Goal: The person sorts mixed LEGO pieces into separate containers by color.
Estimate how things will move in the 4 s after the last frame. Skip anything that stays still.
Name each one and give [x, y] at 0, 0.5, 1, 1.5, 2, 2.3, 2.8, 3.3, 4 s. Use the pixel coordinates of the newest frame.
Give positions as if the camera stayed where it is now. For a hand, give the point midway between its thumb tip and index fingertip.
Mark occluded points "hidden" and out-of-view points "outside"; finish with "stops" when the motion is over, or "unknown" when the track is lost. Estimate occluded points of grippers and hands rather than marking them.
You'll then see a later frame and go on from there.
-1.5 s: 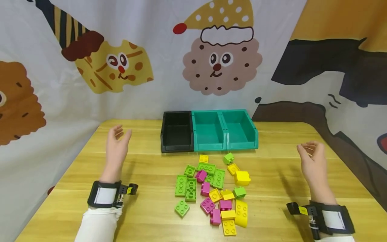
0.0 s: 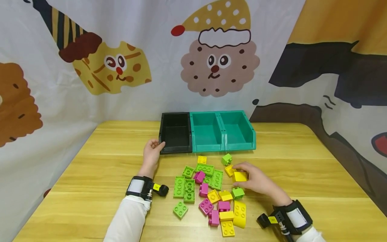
large yellow toy brick: [240, 177] [240, 175] [243, 172] [243, 171] [246, 150] [239, 137] [235, 136] [234, 136] hidden
right hand: [235, 178] [238, 171] [243, 165] [243, 165] [245, 145] [240, 133] [234, 134] [233, 137] [232, 136]

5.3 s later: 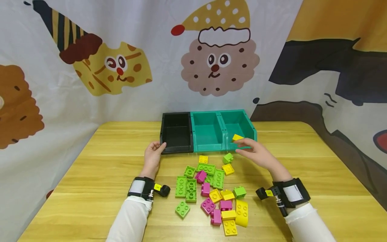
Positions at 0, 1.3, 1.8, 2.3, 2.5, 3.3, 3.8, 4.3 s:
small green toy brick: [239, 192] [239, 192] [237, 191] [235, 189] [235, 187] [234, 181] [232, 173] [229, 155]
right hand: [238, 147] [236, 203] [233, 201] [232, 198] [233, 195] [231, 186] [229, 177] [226, 157]

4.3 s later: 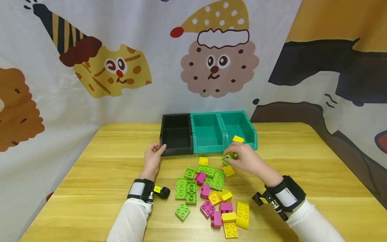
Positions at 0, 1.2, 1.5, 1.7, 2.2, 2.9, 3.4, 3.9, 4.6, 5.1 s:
small green toy brick: [229, 157] [211, 138] [209, 140] [208, 141] stops
right hand: [226, 159] [210, 138] [208, 138] [206, 142] [204, 143] [208, 132] [216, 136] [222, 147] [225, 162] [225, 161]

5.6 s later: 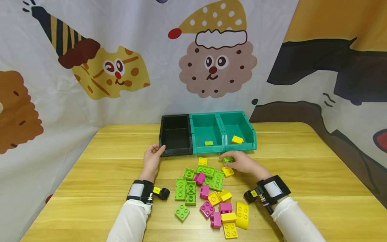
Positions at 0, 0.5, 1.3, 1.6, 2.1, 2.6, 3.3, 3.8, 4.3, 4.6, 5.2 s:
small green toy brick: [228, 160] [227, 159] [222, 149] [222, 140] [214, 137] [205, 138] hidden hidden hidden [216, 142] [216, 142]
right hand: [224, 162] [224, 161] [221, 148] [221, 138] [213, 137] [203, 138] [202, 145] [201, 143] [209, 140] [218, 143] [228, 155]

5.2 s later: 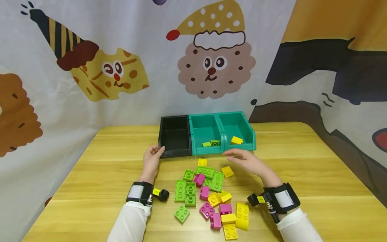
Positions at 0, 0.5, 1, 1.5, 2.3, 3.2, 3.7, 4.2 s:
small square yellow toy brick: [227, 171] [227, 171] [227, 171] [229, 172] [231, 163] [233, 134] [232, 134] [230, 137]
right hand: [228, 156] [225, 164] [222, 175] [225, 177] [228, 166] [232, 133] [231, 133] [229, 137]

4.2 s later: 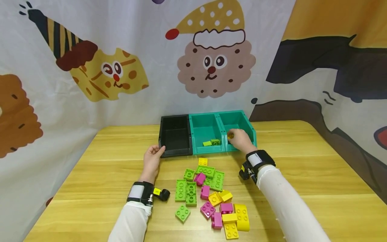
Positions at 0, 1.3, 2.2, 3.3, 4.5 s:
right hand: [230, 136] [235, 136] [227, 156] [218, 200] [222, 197]

